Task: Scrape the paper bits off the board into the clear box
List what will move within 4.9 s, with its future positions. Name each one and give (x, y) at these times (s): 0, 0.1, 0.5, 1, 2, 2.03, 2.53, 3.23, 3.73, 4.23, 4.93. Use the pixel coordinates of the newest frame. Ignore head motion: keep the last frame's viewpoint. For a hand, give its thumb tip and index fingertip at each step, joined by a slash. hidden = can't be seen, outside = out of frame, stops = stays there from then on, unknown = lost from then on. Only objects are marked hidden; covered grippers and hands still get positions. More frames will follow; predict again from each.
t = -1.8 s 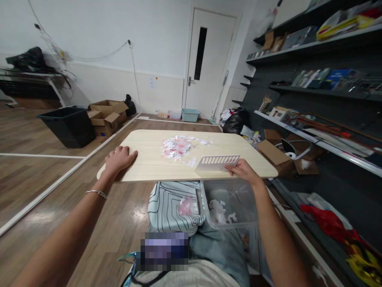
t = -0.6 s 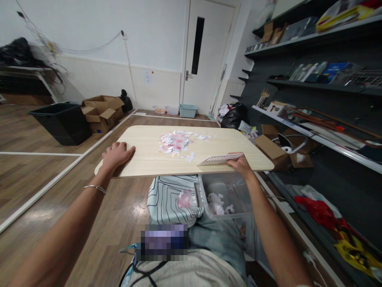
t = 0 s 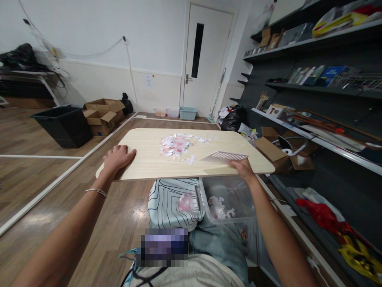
white slotted plastic scraper: (224, 157) (223, 157) (218, 161) (216, 162) (231, 161) (230, 161) (229, 164) (226, 165) (228, 164) (232, 165) (229, 159)
right hand: (226, 161)/(229, 160) (224, 161)/(226, 162) (220, 164)/(219, 164) (221, 166)/(221, 166) (233, 164)/(239, 161) (232, 164)/(237, 162) (232, 166)/(236, 163) (228, 166)/(233, 162) (229, 167)/(232, 163) (233, 166)/(238, 161) (232, 164)/(237, 159)

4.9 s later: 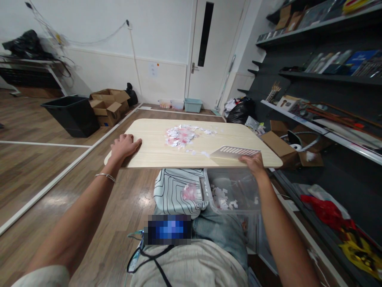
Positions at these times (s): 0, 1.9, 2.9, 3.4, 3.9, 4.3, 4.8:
white slotted plastic scraper: (235, 152) hidden (231, 159) (226, 160) (230, 160) (226, 158) (228, 157)

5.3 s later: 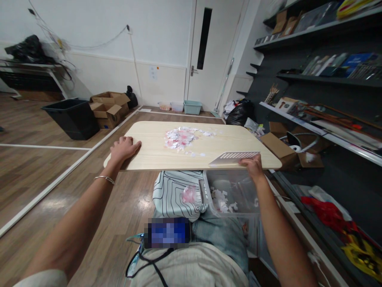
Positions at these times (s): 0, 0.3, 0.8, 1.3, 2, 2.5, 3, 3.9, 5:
right hand: (237, 159)/(246, 156) (242, 157)/(255, 155) (240, 160)/(248, 156) (238, 159)/(248, 157) (232, 157)/(236, 157) (232, 158)/(236, 158) (234, 160)/(236, 160) (233, 160)/(232, 160) (237, 158)/(243, 157)

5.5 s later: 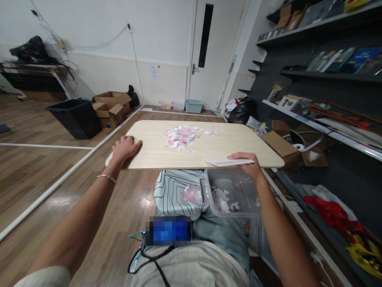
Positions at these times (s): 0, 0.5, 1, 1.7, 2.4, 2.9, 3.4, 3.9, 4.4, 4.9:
right hand: (228, 160)/(229, 162) (235, 159)/(235, 160) (235, 157)/(237, 164) (235, 160)/(237, 163) (236, 159)/(237, 160) (233, 160)/(235, 160) (233, 160)/(236, 161) (237, 160)/(238, 160) (235, 160)/(237, 160) (235, 158)/(240, 157)

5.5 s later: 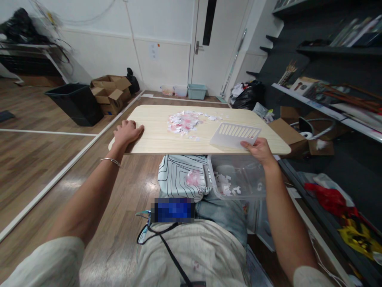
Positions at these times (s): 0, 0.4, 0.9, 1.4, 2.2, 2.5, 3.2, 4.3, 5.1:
white slotted plastic scraper: (235, 137) (234, 136) (235, 135) (231, 135) (233, 144) (240, 138) (235, 145) (239, 145) (240, 148)
right hand: (236, 143)/(241, 141) (235, 143)/(240, 143) (237, 142)/(241, 144) (231, 140)/(233, 142) (235, 147)/(235, 147) (240, 143)/(243, 144) (234, 144)/(234, 147) (241, 147)/(242, 146) (244, 146)/(248, 143)

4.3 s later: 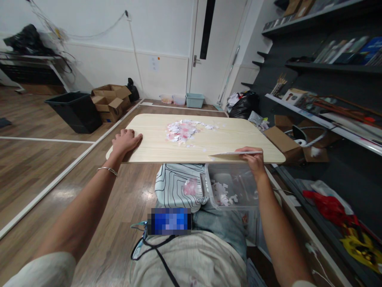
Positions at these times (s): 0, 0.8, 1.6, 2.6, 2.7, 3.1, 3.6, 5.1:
white slotted plastic scraper: (235, 153) (237, 157) (242, 147) (233, 143) (231, 145) (226, 150) (228, 157) (232, 151)
right hand: (237, 155)/(238, 154) (240, 155)/(244, 152) (236, 148)/(240, 146) (232, 147)/(236, 147) unknown

